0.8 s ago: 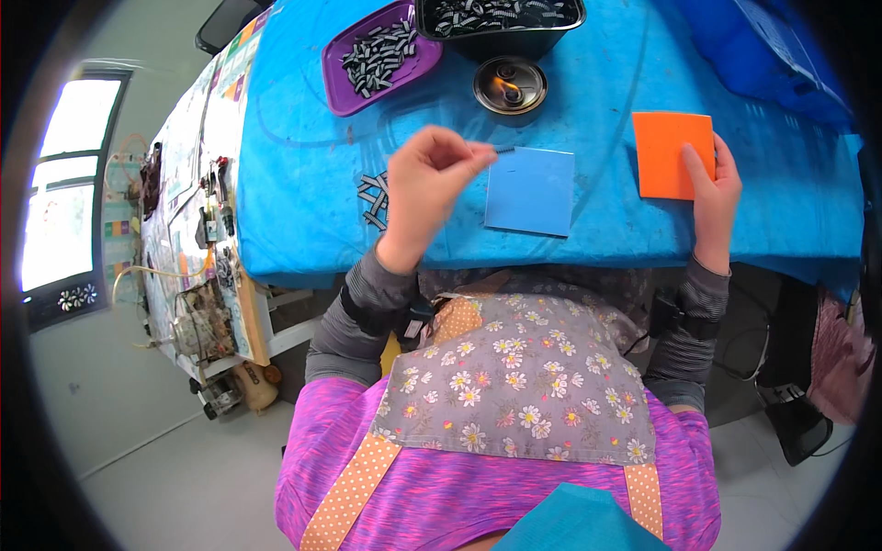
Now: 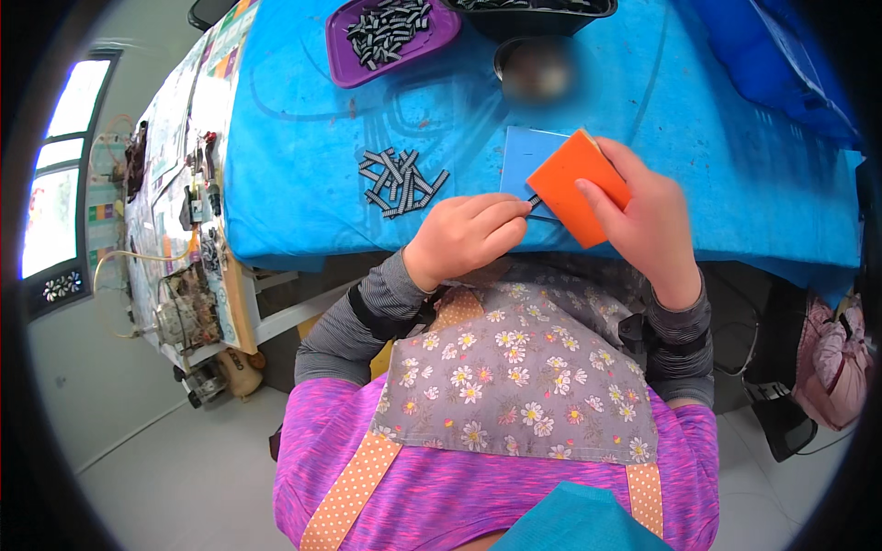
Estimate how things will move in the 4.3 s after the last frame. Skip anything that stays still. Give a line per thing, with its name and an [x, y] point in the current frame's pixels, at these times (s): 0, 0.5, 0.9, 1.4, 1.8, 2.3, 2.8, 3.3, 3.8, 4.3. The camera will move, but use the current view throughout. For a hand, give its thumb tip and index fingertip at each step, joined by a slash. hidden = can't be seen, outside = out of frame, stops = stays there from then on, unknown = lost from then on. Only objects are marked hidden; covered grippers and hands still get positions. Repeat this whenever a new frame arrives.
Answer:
orange square tile: [579, 187] [571, 187] [669, 146] [662, 148] [665, 149] [668, 151] [664, 149] stops
short black and gray ribbon strip: [533, 201] [531, 200] [497, 175] hidden hidden hidden hidden hidden hidden hidden
short black and gray ribbon strip: hidden hidden hidden hidden [394, 156] [422, 106] [482, 80] [504, 70] [511, 73] [517, 76]
left hand: [513, 225]/[511, 221] [511, 222]/[512, 218] [472, 191]/[482, 182] [365, 149]/[369, 135] [394, 172]/[397, 159] [417, 122]/[416, 114] [469, 88]/[468, 77] [493, 79]/[483, 70] [502, 80]/[488, 72] [505, 85]/[485, 80]
right hand: [587, 182]/[595, 143] [582, 182]/[587, 143] [682, 131]/[682, 117] [677, 136]/[680, 120] unknown

